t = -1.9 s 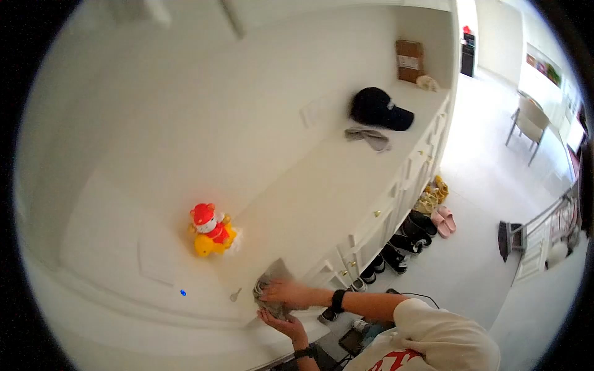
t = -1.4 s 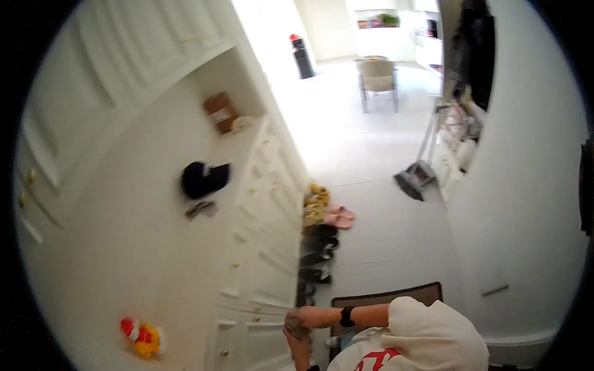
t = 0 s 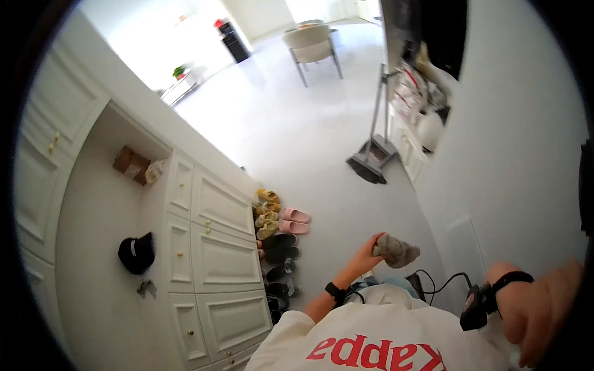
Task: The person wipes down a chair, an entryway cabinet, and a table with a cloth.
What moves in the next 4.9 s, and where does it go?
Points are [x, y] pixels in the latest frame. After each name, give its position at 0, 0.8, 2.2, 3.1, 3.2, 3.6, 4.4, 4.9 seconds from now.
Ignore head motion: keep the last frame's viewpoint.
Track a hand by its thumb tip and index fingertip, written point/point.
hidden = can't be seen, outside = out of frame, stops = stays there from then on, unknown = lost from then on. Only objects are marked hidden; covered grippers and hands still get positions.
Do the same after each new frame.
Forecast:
gray cleaning cloth: [395, 250] [316, 128] [221, 65] [222, 44] [223, 45] [211, 50] [187, 69] [172, 86]
left hand: [386, 256]/[385, 235] [311, 130]/[306, 128] [214, 65]/[214, 67] [219, 47]/[219, 48] [218, 47]/[218, 48] [206, 53]/[206, 54] [186, 71]/[186, 72] [171, 88]/[172, 88]

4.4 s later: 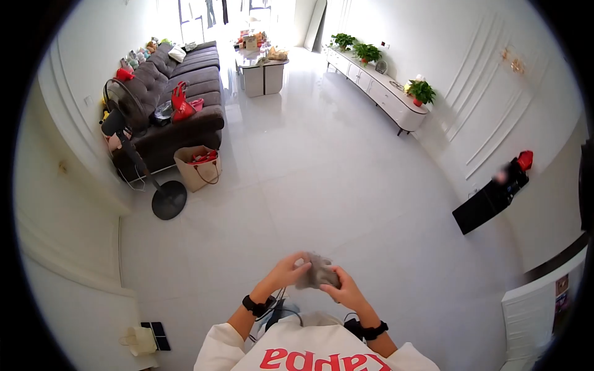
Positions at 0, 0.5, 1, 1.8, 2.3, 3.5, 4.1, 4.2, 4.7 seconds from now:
gray cleaning cloth: [316, 272] [266, 181] [254, 101] [251, 66] [241, 51] [241, 57] stops
left hand: [308, 266]/[308, 263] [260, 176]/[261, 180] [246, 108]/[245, 108] [243, 71]/[243, 71] [233, 56]/[232, 57] [239, 58]/[239, 57] [242, 57]/[243, 56] stops
right hand: [322, 288]/[324, 274] [274, 171]/[273, 168] [260, 96]/[259, 96] [255, 63]/[256, 62] [247, 47]/[247, 46] [242, 59]/[245, 57] [244, 57]/[245, 56] stops

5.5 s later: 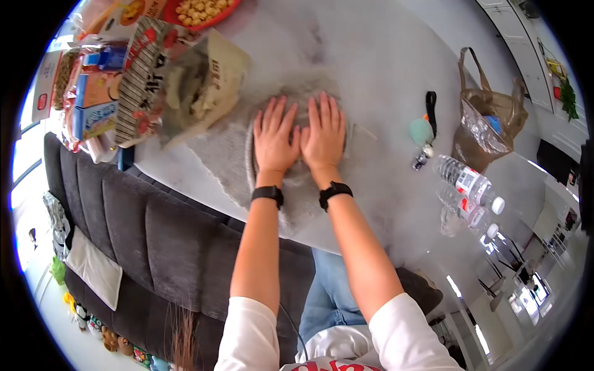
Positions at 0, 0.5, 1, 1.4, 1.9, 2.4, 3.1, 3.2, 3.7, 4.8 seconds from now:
gray cleaning cloth: [283, 144] [279, 141] [283, 138] [289, 160] [294, 204] [305, 174] [351, 89] [356, 82] [357, 66] [325, 126]
left hand: [295, 126]/[294, 103] [295, 126]/[295, 104] [300, 127]/[297, 104] [298, 141]/[299, 119] [290, 214]/[283, 192] [301, 168]/[293, 144] [344, 76]/[341, 50] [348, 67]/[346, 41] [352, 55]/[351, 30] [335, 111]/[336, 89]
right hand: [306, 124]/[312, 98] [309, 124]/[312, 99] [311, 126]/[318, 101] [310, 142]/[321, 119] [312, 214]/[330, 197] [331, 176]/[354, 162] [373, 93]/[397, 81] [377, 85]/[401, 75] [383, 75]/[405, 68] [352, 128]/[370, 112]

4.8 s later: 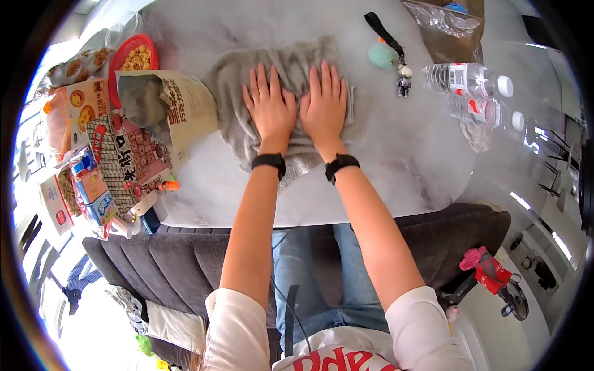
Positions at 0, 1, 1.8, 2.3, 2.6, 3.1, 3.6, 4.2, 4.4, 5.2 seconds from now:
gray cleaning cloth: [283, 107] [299, 171] [286, 49] [280, 15] [277, 7] [277, 2] [278, 3] [281, 17] [284, 29] [303, 134]
left hand: [283, 89]/[272, 69] [289, 151]/[281, 127] [278, 30]/[266, 11] outside outside outside outside outside [272, 9]/outside [301, 110]/[291, 86]
right hand: [310, 93]/[315, 68] [320, 149]/[314, 121] [308, 34]/[318, 9] [304, 0]/outside outside outside outside outside [300, 7]/outside [321, 113]/[335, 89]

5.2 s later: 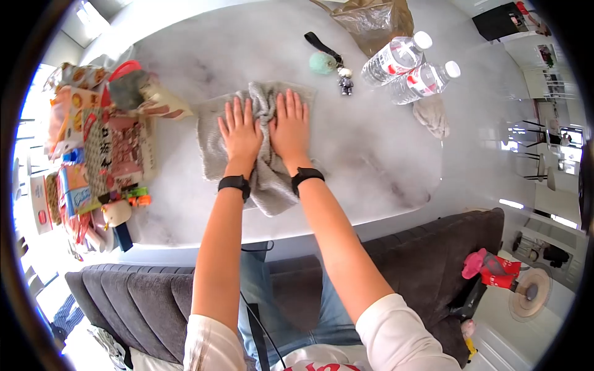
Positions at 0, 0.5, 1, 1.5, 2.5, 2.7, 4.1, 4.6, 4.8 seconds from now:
gray cleaning cloth: [260, 141] [263, 198] [252, 229] [244, 199] [240, 184] [242, 196] [385, 186] [368, 201] [310, 218]
left hand: [256, 120]/[246, 99] [244, 192]/[248, 176] [239, 228]/[226, 207] [234, 182]/[221, 158] [230, 168]/[217, 143] [236, 197]/[221, 172] [406, 202]/[406, 183] [372, 222]/[377, 207] [311, 236]/[313, 222]
right hand: [273, 118]/[282, 95] [283, 182]/[292, 155] [269, 247]/[283, 208] [249, 195]/[264, 163] [239, 165]/[256, 130] unknown

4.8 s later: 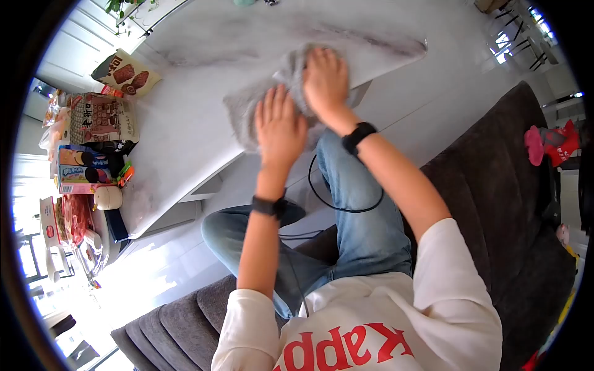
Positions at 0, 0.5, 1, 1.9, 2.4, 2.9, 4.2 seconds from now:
gray cleaning cloth: [286, 97] [171, 177] [156, 202] [156, 212] [209, 159] [214, 140] [210, 131]
left hand: [299, 118]/[288, 95] [176, 208]/[154, 178] [149, 213]/[136, 191] [165, 214]/[147, 201] [218, 138]/[199, 124] [207, 106]/[188, 101] [189, 96]/[175, 93]
right hand: [305, 70]/[311, 54] [174, 181]/[171, 152] [173, 211]/[166, 196] [177, 209]/[162, 200] [237, 147]/[218, 122] [213, 113]/[210, 93] [193, 94]/[193, 74]

